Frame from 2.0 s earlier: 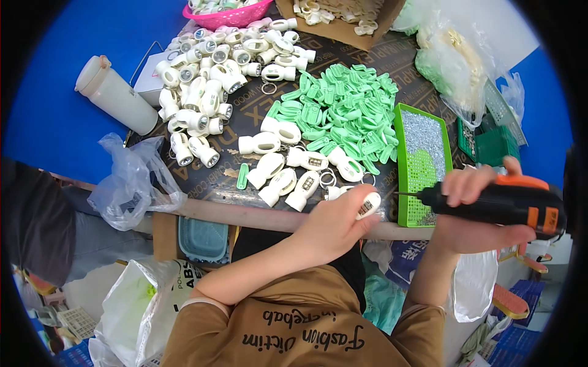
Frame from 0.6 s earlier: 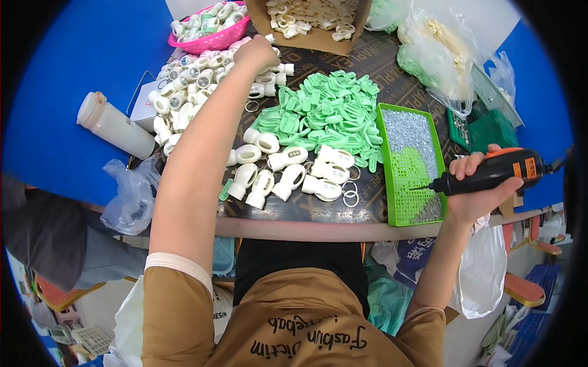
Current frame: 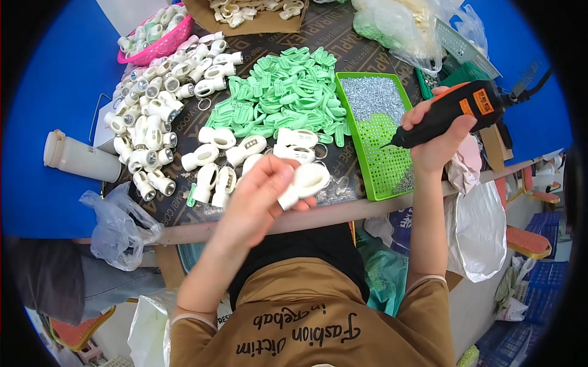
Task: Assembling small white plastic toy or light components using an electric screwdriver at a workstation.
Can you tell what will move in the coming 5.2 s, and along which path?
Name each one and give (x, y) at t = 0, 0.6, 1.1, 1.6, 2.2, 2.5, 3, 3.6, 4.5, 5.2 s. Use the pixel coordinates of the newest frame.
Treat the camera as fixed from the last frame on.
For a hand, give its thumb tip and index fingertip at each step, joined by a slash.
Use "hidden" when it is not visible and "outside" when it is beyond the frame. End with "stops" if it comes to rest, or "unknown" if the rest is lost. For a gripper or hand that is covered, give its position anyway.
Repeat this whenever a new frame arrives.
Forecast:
black and orange electric screwdriver: (450, 113) (439, 113) (438, 114) (456, 106) (398, 100) (393, 104) (381, 122) (464, 140) (475, 120) (446, 114)
white keychain flashlight: (305, 184) (317, 198) (312, 202) (312, 201) (310, 201) (310, 201) (307, 205) (322, 184) (301, 180) (301, 180)
white keychain flashlight: (210, 86) (210, 86) (210, 86) (210, 86) (210, 86) (210, 86) (210, 86) (210, 86) hidden (329, 223)
left hand: (288, 173)/(294, 168) (327, 202)/(327, 175) (326, 208)/(329, 177) (328, 205)/(330, 177) (329, 202)/(329, 176) (329, 201)/(329, 177) (328, 205)/(328, 185) (329, 203)/(332, 166) (222, 79)/(218, 68) (343, 249)/(347, 206)
right hand: (476, 124)/(433, 89) (464, 122)/(422, 91) (462, 123)/(420, 91) (501, 118)/(439, 74) (490, 146)/(354, 63) (460, 138)/(339, 85) (443, 159)/(339, 108) (527, 177)/(457, 81) (513, 132)/(468, 92) (470, 123)/(431, 90)

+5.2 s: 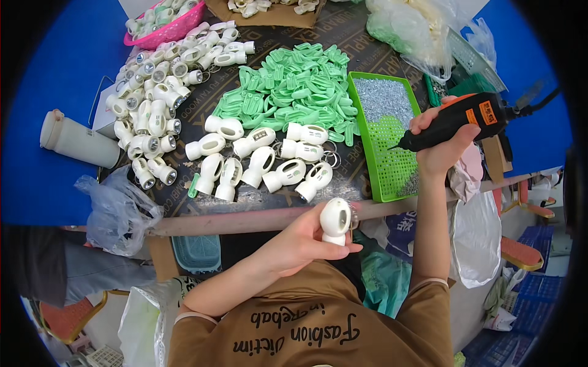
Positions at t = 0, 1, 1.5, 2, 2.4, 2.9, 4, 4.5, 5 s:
black and orange electric screwdriver: (456, 121) (465, 138) (430, 129) (408, 151) (406, 170) (486, 167) (472, 132) (455, 126) (451, 120)
white keychain flashlight: (335, 221) (325, 202) (326, 203) (323, 204) (324, 207) hidden (324, 188) stops
white keychain flashlight: (230, 59) (230, 59) (230, 59) (230, 59) (230, 59) (230, 59) (331, 137) (296, 209) (288, 207)
left hand: (348, 249)/(353, 205) (336, 204)/(343, 183) (335, 206)/(342, 184) (335, 207)/(339, 188) (336, 210)/(338, 188) (334, 198)/(343, 167) (324, 168)/(330, 125) (310, 220)/(313, 197) (303, 206)/(303, 191)
right hand: (479, 132)/(442, 97) (538, 177)/(460, 89) (508, 178)/(396, 87) (484, 202)/(380, 120) (479, 231)/(385, 137) (534, 198)/(493, 122) (505, 145)/(463, 104) (480, 139)/(441, 100) (480, 128)/(440, 94)

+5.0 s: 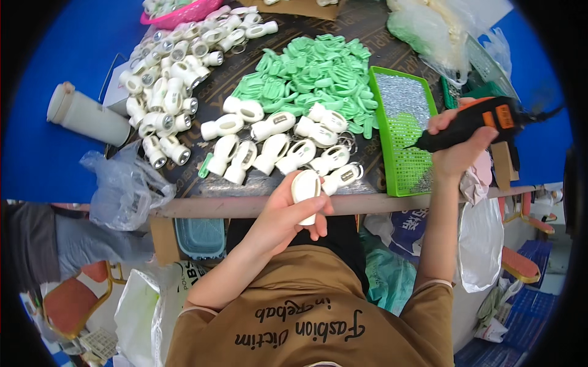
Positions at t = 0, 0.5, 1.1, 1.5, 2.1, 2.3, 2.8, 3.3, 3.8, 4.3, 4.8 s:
black and orange electric screwdriver: (471, 124) (444, 114) (405, 95) (409, 105) (405, 141) (417, 140) (469, 116) (458, 114) stops
white keychain flashlight: (330, 160) (330, 160) (330, 160) (330, 160) (330, 160) (330, 160) (330, 160) (330, 160) (330, 160) (336, 150) (319, 129)
white keychain flashlight: (341, 178) (341, 178) (341, 178) (341, 178) (341, 178) (341, 178) (341, 178) (341, 178) (341, 178) (346, 173) (323, 150)
white keychain flashlight: (306, 195) (303, 196) (301, 195) (300, 196) (301, 200) (302, 200) (295, 211) (295, 215) (318, 219) (375, 219) (330, 195)
white keychain flashlight: (328, 117) (328, 117) (328, 117) (328, 117) (328, 117) (328, 117) (328, 117) (328, 117) (328, 117) (330, 115) (324, 101)
white keychain flashlight: (317, 131) (317, 131) (317, 131) (317, 131) (317, 131) (317, 131) (317, 131) (317, 131) (317, 131) (312, 127) (300, 111)
white keychain flashlight: (274, 126) (274, 126) (274, 126) (274, 126) (274, 126) (274, 126) (274, 126) (274, 126) (274, 126) (271, 124) (260, 119)
left hand: (321, 194)/(320, 180) (322, 202)/(326, 179) (319, 202)/(327, 180) (319, 204)/(325, 183) (321, 207)/(323, 188) (323, 207)/(325, 189) (311, 222)/(302, 192) (280, 200)/(306, 179) (316, 221)/(315, 198) (346, 185)/(354, 150) (326, 221)/(325, 163)
right hand: (497, 135)/(460, 98) (543, 182)/(415, 45) (473, 145)/(317, 74) (474, 162)/(335, 85) (471, 199)/(360, 127) (484, 185)/(385, 102) (488, 122)/(457, 95) (475, 117)/(448, 95) (323, 230)/(327, 206) (381, 229)/(383, 209) (338, 208)/(341, 184)

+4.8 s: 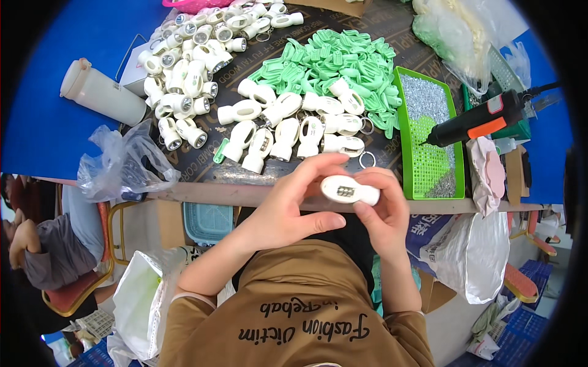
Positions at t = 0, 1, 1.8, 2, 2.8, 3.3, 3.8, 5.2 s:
white keychain flashlight: (349, 191) (336, 186) (337, 186) (336, 186) (337, 185) hidden hidden (339, 187)
small green plastic cover: hidden hidden (369, 196) (371, 197) (375, 201) (377, 204) (381, 208) (337, 187)
left hand: (342, 217)/(347, 158) (327, 199)/(330, 174) stops
right hand: (354, 205)/(359, 181) (402, 136)/(396, 123) (374, 208)/(377, 197) (367, 193)/(356, 182) (379, 198)/(371, 181) (386, 218)/(377, 208) (381, 218)/(383, 208) (349, 191)/(356, 165)

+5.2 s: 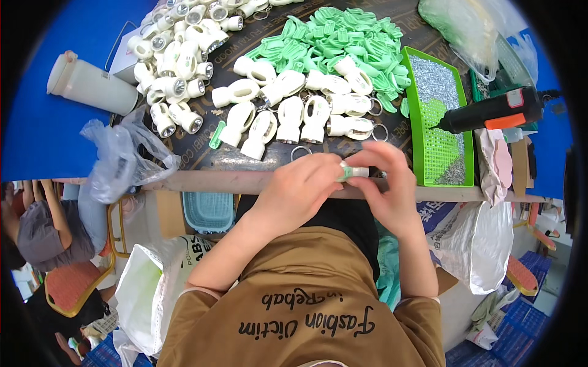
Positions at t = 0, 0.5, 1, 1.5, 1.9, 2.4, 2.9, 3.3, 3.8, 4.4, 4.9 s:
black and orange electric screwdriver: (492, 110) (491, 111) (503, 129) (519, 156) (510, 162) (507, 158) (506, 139) (508, 146) (512, 168) (476, 167) (474, 162)
right hand: (358, 176)/(367, 148) (492, 135)/(499, 91) (481, 113)/(490, 97) (546, 187)/(516, 119) (529, 168)/(505, 133) (526, 161)/(501, 130) (482, 132)/(494, 109) (484, 130)/(499, 113) (558, 228)/(520, 116) (518, 240)/(451, 103) (516, 236)/(444, 103)

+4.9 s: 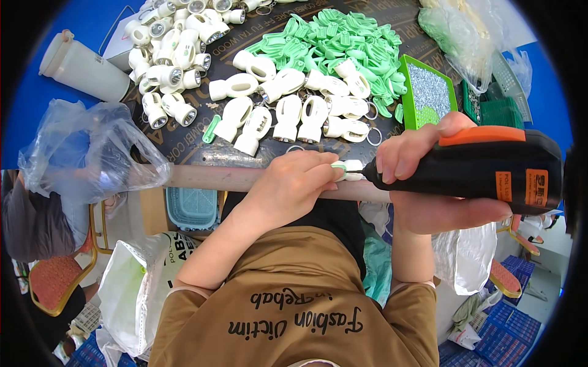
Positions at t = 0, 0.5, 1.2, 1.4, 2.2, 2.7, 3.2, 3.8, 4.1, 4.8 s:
black and orange electric screwdriver: (470, 168) (469, 166) (467, 163) (465, 169) (463, 153) (484, 195) (475, 197) (473, 186) (471, 163) (471, 163)
white keychain flashlight: (343, 170) (342, 170) (343, 170) (342, 170) (340, 169) (337, 157) (341, 168) (342, 177) (349, 196) (358, 206)
left hand: (329, 181)/(338, 172) (329, 181)/(338, 172) (330, 183)/(338, 172) (328, 181)/(339, 173) (325, 181)/(337, 171) (329, 162)/(354, 142) (348, 190)/(352, 164) (342, 196)/(355, 173) (348, 215)/(361, 190) (353, 227)/(368, 196)

